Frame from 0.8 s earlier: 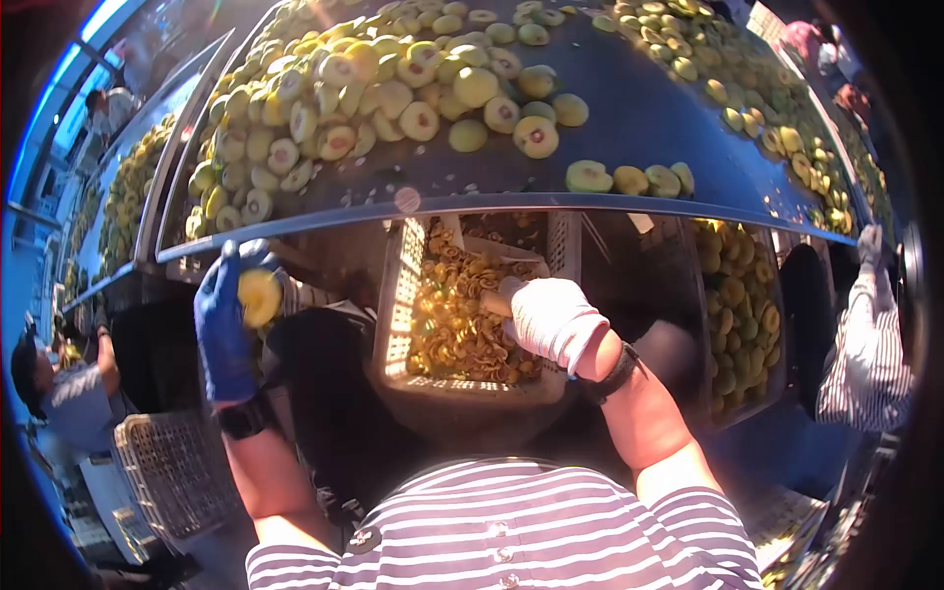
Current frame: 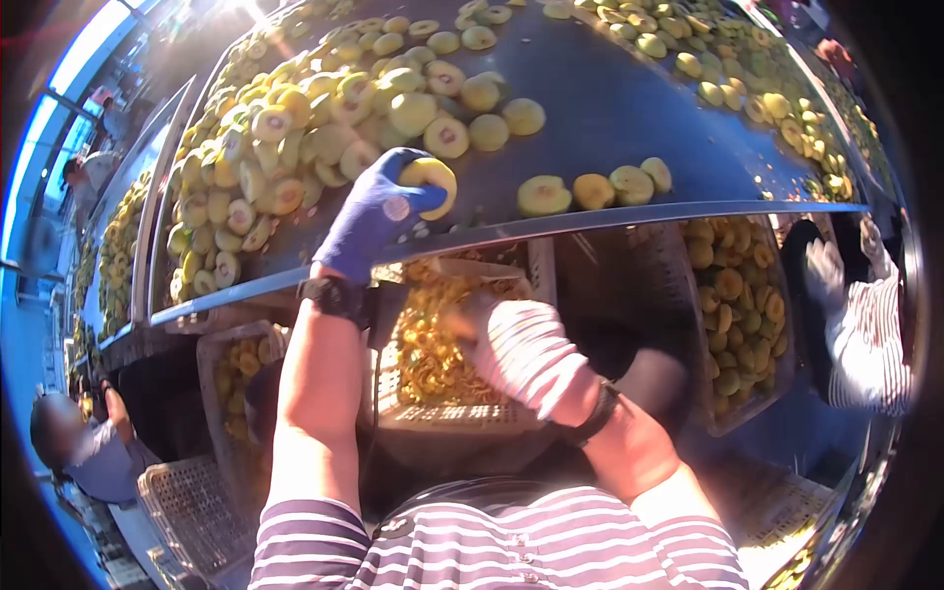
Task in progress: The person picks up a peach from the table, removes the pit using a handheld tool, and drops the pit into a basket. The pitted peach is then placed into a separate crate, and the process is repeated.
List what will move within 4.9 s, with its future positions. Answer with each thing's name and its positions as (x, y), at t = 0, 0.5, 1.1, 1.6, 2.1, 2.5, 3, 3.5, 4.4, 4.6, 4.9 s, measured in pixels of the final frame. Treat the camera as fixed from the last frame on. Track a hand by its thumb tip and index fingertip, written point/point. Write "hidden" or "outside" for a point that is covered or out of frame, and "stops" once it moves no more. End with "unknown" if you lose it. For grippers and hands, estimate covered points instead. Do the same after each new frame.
wooden-handled pitting tool: (459, 322) (368, 314) (358, 321) (361, 315) (341, 339) (331, 352) (346, 363) (444, 362) (414, 358) (439, 363) (516, 305)
yellow-green peach half: (429, 187) (301, 323) (290, 322) (302, 321) (287, 329) (322, 321) (325, 330) (194, 400) hidden hidden hidden
peach pit: (375, 252) (309, 323) (298, 323) (308, 322) (293, 337) (348, 348) (395, 355) (426, 360) (393, 356) hidden hidden
left hand: (442, 195)/(437, 166) (313, 304)/(301, 272) (273, 294)/(301, 280) (314, 294)/(306, 284) (268, 307)/(298, 281) (312, 286)/(338, 278) (305, 283)/(350, 282) (205, 394)/(180, 370) (337, 394)/(325, 349) (402, 366)/(412, 346) (454, 379)/(456, 356)
right hand: (472, 337)/(467, 324) (357, 346)/(367, 317) (348, 338)/(353, 320) (369, 333)/(348, 313) (327, 374)/(333, 361) (322, 390)/(342, 389) (360, 410)/(368, 407) (459, 375)/(462, 362) (421, 374)/(422, 355) (455, 376)/(448, 360) (532, 324)/(532, 302)

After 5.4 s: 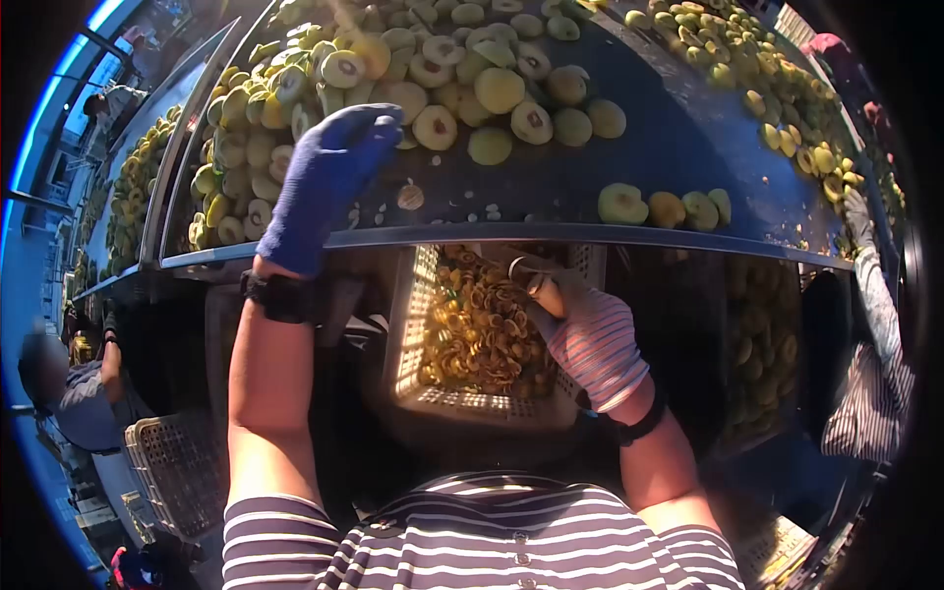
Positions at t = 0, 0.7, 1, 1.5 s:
wooden-handled pitting tool: (543, 291) (544, 331) (515, 331) (479, 356)
yellow-green peach half: (434, 127) (406, 157) (280, 218) (257, 243)
left hand: (373, 128)/(382, 115) (410, 183)/(399, 149) (308, 239)/(299, 214) (303, 249)/(293, 225)
right hand: (541, 302)/(554, 275) (534, 347)/(548, 332) (512, 348)/(523, 350) (478, 371)/(478, 366)

